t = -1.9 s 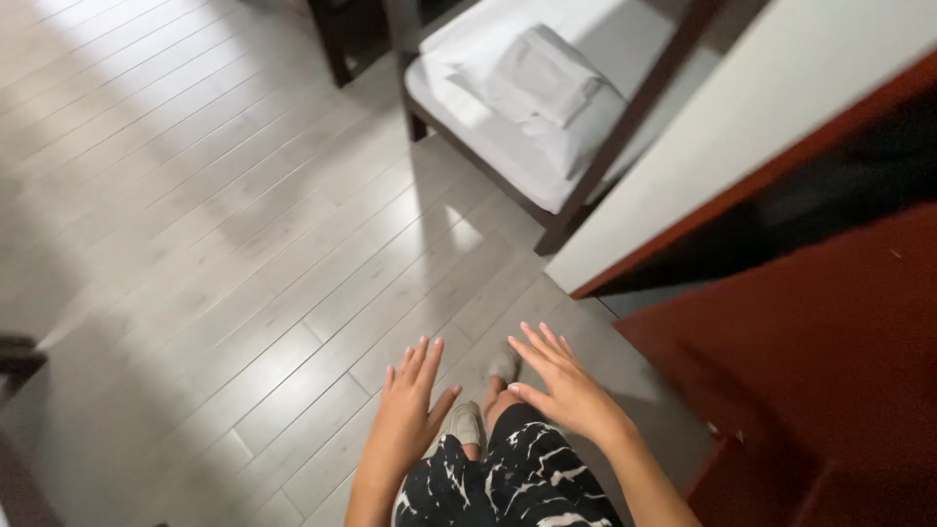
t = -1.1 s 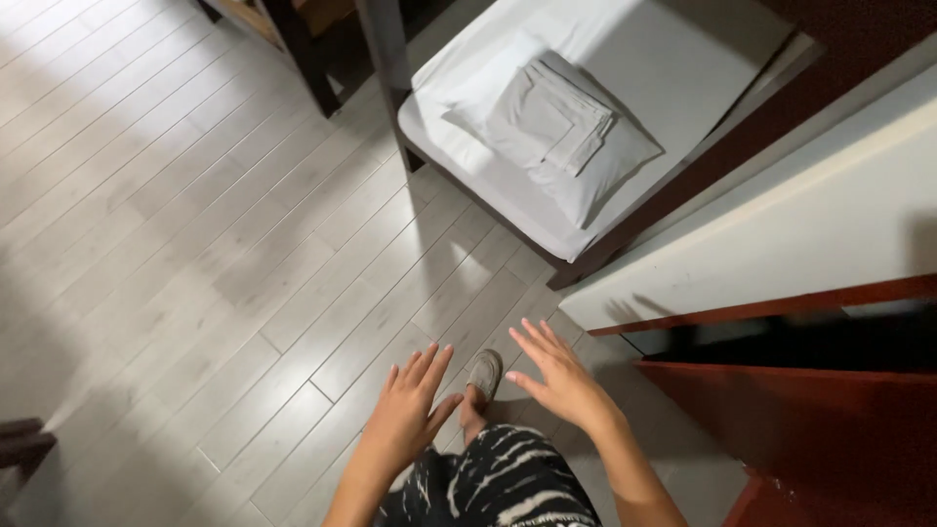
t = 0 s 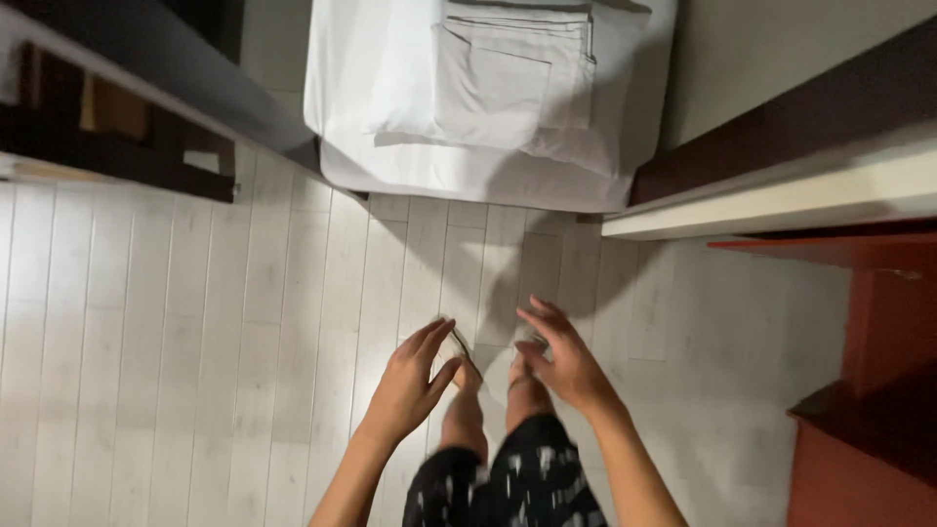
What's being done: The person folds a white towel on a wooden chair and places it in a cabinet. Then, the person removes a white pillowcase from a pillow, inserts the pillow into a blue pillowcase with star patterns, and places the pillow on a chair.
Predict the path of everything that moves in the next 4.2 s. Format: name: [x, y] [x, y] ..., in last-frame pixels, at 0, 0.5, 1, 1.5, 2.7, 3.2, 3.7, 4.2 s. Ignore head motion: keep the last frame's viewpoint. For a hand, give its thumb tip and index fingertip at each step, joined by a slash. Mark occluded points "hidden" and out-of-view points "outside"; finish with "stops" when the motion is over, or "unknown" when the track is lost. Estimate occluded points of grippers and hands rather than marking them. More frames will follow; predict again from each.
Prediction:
white towel: [515, 73] [515, 73] [498, 120] [456, 226] outside outside outside outside
left hand: [460, 359]/[456, 320] [457, 184]/[441, 169] [477, 129]/[463, 114] [489, 279]/[474, 255] outside outside outside outside
right hand: [520, 350]/[517, 311] [499, 284]/[501, 263] [514, 281]/[513, 265] [510, 256]/[505, 229] outside outside outside outside

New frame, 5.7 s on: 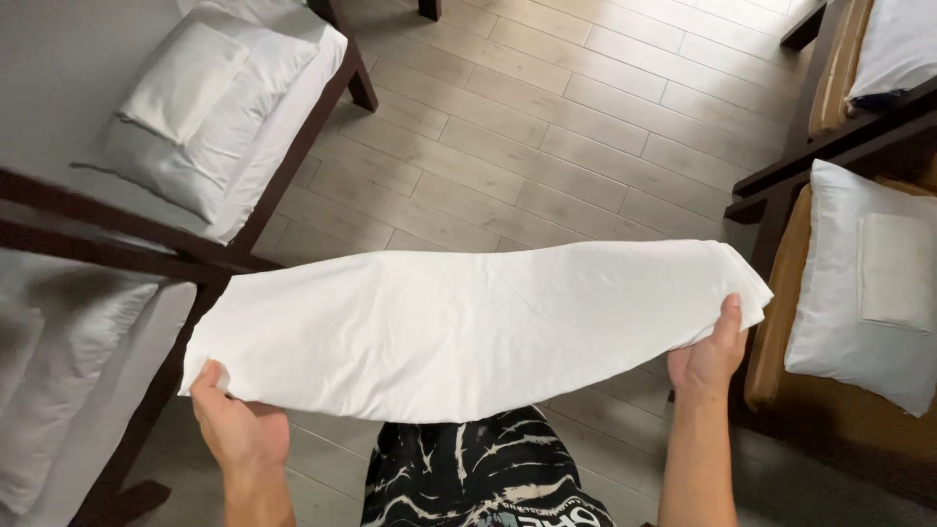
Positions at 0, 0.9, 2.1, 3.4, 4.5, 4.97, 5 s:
white towel: [476, 331] [463, 43] [469, 37] [463, 142] [538, 171] [564, 33] [564, 26]
left hand: [210, 372]/[227, 341] [454, 79]/[470, 66] outside/[418, 9] [366, 174]/[357, 185] [471, 196]/[472, 213] [473, 80]/[465, 85] [473, 72]/[465, 76]
right hand: [736, 302]/[728, 280] [502, 70]/[489, 63] [501, 122]/[514, 58] [558, 119]/[548, 113] [633, 157]/[623, 162] [644, 19]/[635, 12] [647, 14]/[638, 6]

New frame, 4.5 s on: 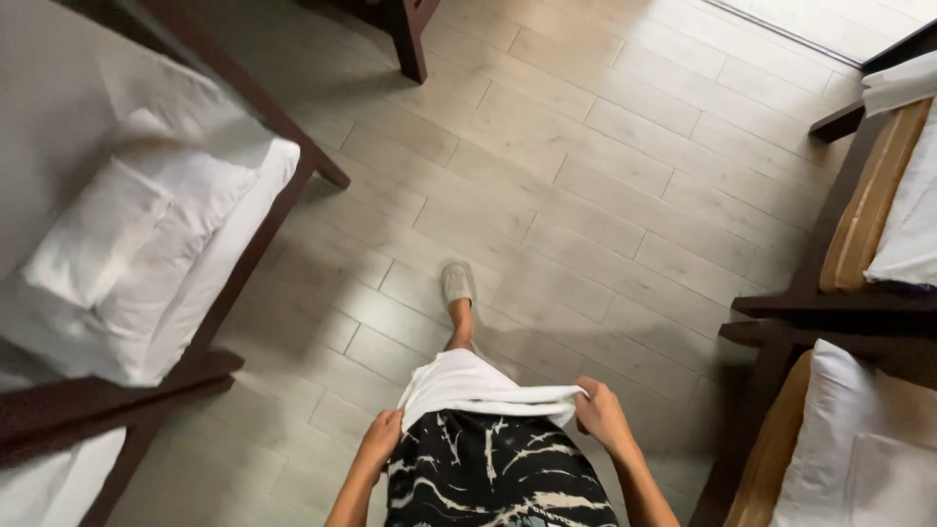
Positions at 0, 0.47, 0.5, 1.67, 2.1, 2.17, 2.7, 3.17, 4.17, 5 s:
white towel: [476, 389] [514, 243] [514, 236] outside outside outside outside outside outside outside
left hand: [398, 412]/[403, 420] [410, 276]/[399, 286] [410, 267]/[398, 277] [489, 9]/[485, 19] outside outside outside outside outside outside
right hand: [582, 399]/[571, 400] [603, 259]/[596, 242] [607, 256]/[599, 236] outside outside outside outside outside outside outside

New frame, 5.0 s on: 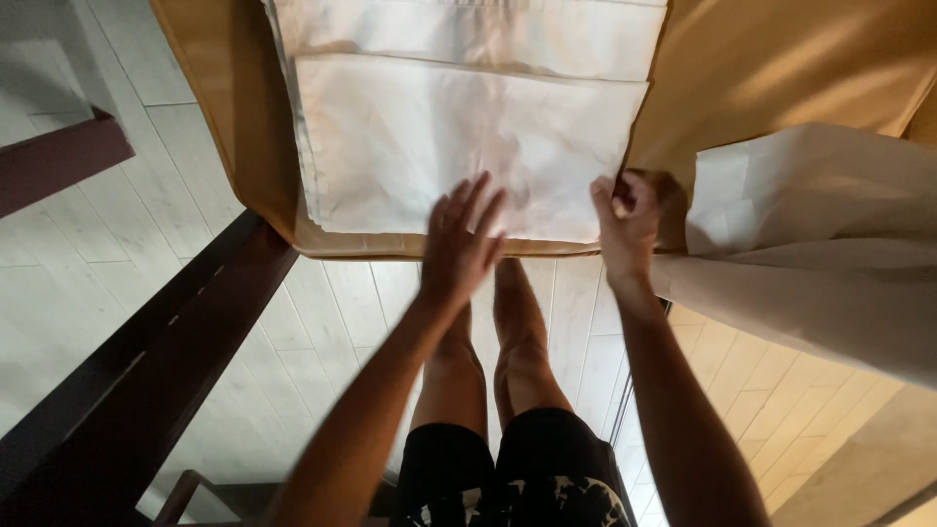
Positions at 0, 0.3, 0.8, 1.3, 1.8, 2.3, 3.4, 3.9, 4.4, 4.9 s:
white towel: [476, 114] [472, 116] [433, 115] [385, 127] [376, 123] [411, 145] [389, 149] [452, 156] stops
left hand: [500, 232]/[504, 189] [514, 246]/[509, 196] [477, 206]/[465, 163] [348, 165]/[338, 135] [307, 150]/[285, 141] [383, 224]/[367, 225] [436, 260]/[406, 237] [504, 305]/[496, 300] [507, 284]/[499, 287] [450, 222]/[401, 188]
right hand: [596, 185]/[628, 177] [586, 191]/[607, 183] [496, 224]/[509, 200] [415, 284]/[416, 237] [421, 251]/[457, 189] [477, 245]/[508, 214] [397, 277]/[436, 204] [510, 173]/[520, 172] [502, 197]/[522, 189] [508, 182]/[558, 151]

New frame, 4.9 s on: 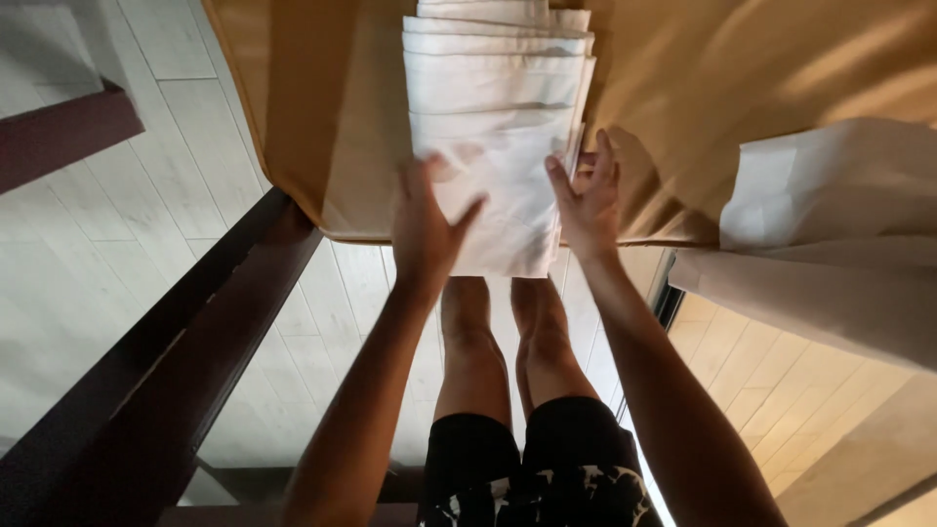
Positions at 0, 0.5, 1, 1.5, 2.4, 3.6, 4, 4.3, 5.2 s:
white towel: [495, 139] [501, 165] [515, 149] [509, 148] [556, 204] outside outside outside outside
left hand: [492, 202]/[444, 166] [478, 235]/[434, 203] [559, 131]/[564, 80] [565, 89]/[559, 55] [552, 271]/[527, 249] outside outside outside outside
right hand: [548, 164]/[600, 135] [574, 177]/[592, 149] [595, 150]/[614, 125] [583, 140]/[614, 108] [626, 225]/[631, 211] outside outside outside outside

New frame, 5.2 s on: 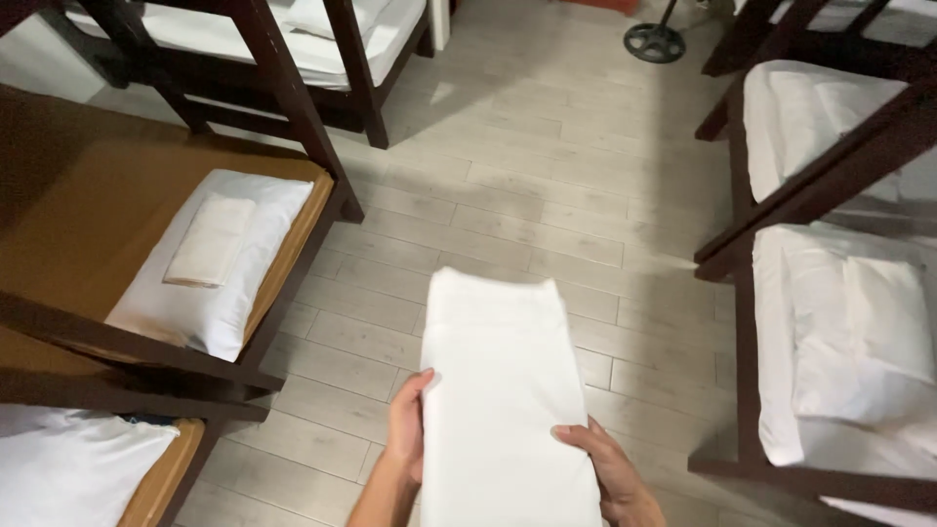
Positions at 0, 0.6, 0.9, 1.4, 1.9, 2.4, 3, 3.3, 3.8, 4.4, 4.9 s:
white towel: [502, 403] [475, 276] [474, 182] [440, 131] [452, 59] outside outside outside outside outside outside
left hand: [433, 378]/[447, 375] [434, 261]/[427, 262] [424, 181]/[426, 167] [400, 137]/[403, 138] [424, 51]/[418, 62] outside outside outside outside outside outside
right hand: [560, 439]/[562, 416] [523, 293]/[529, 292] [541, 192]/[533, 212] [482, 105]/[489, 134] [486, 35]/[490, 67] outside/[514, 15] outside outside outside outside outside

